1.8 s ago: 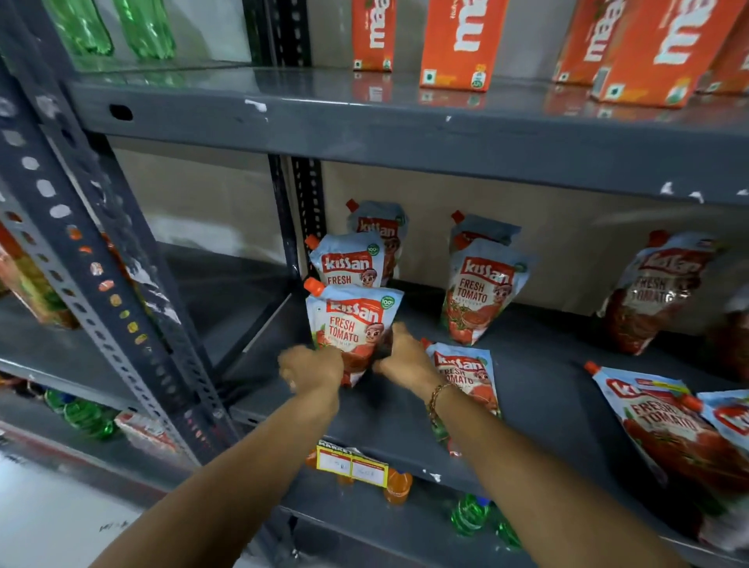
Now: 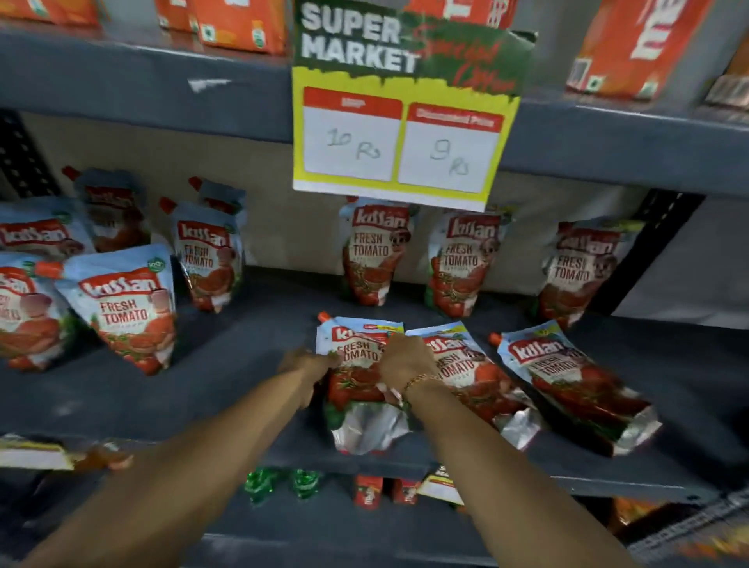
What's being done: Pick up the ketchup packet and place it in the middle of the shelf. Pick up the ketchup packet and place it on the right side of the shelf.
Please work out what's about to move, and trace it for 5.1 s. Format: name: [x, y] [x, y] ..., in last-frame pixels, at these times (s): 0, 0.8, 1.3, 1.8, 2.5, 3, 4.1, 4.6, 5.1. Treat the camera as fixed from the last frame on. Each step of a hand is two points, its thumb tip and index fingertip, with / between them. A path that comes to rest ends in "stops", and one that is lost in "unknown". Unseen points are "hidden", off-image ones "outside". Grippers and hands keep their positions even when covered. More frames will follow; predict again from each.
large Kissan ketchup pouch: [362, 379] [335, 313] [327, 314] stops
large Kissan ketchup pouch: [477, 381] [477, 381] [449, 386] [458, 326] [485, 325] stops
large Kissan ketchup pouch: [575, 386] [575, 386] [575, 386] [575, 386] [558, 392] [555, 382] [602, 340] [618, 340] [627, 350]
left hand: [345, 359]/[332, 362] [293, 329]/[298, 345] [436, 368]/[431, 367] [444, 314]/[442, 309] [493, 365]/[466, 366] [576, 382]/[536, 370] [610, 300]/[608, 309] [634, 297]/[626, 297] [487, 332]/[487, 348]
right hand: [388, 353]/[392, 348] [363, 334]/[372, 321] [461, 353]/[472, 358] [488, 320]/[502, 304] [560, 345]/[561, 327] [596, 362]/[583, 359] [682, 301]/[677, 293] [708, 309]/[707, 307] [604, 342]/[606, 340]

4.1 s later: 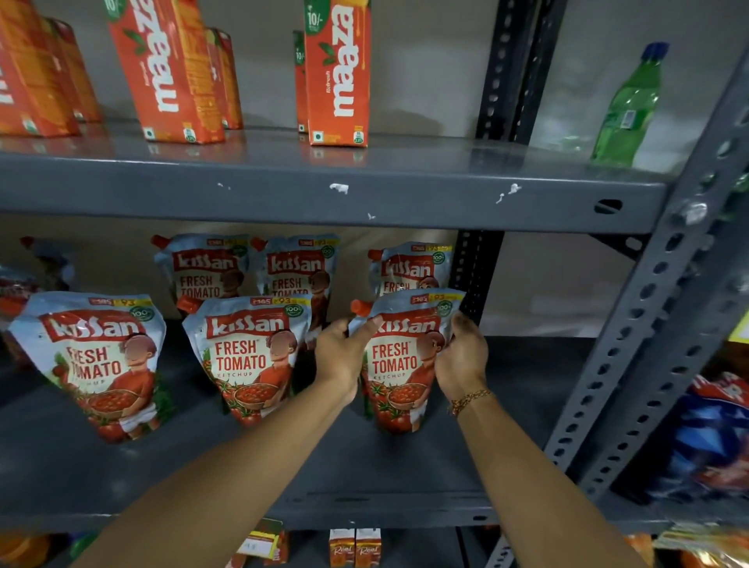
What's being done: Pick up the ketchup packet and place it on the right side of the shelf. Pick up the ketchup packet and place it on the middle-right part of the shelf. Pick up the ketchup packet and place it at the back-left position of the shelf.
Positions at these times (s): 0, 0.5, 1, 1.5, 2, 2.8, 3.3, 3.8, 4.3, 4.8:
large Kissan ketchup pouch: [97, 365] [97, 365] [97, 365] [97, 365] [97, 365] [114, 363] [141, 356] [160, 359] stops
large Kissan ketchup pouch: [247, 357] [247, 357] [247, 357] [249, 353] [289, 356] [298, 359] stops
large Kissan ketchup pouch: [400, 358] [420, 356] [433, 365] stops
left hand: [379, 318]/[376, 327] [402, 313]/[399, 314] [257, 363]/[263, 379] [215, 311]/[217, 331] [257, 315]/[252, 330] [61, 338]/[55, 355] [100, 320]/[112, 321] [116, 317]/[127, 330] [80, 342]/[102, 340] outside
right hand: [450, 312]/[440, 306] [473, 317]/[464, 316] [377, 360]/[377, 358] [303, 322]/[289, 315] [346, 319]/[334, 320] [175, 334]/[158, 331] [203, 323]/[187, 313] [213, 326]/[212, 313] [220, 348]/[217, 350] outside

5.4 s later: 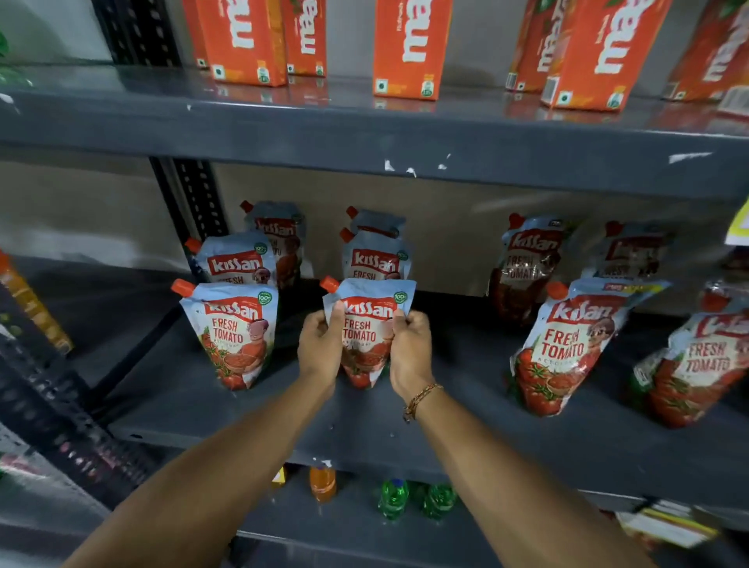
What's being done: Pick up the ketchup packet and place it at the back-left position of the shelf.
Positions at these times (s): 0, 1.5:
left hand: [342, 303]/[341, 313] [200, 314]/[199, 320]
right hand: [397, 312]/[393, 312] [277, 318]/[259, 317]

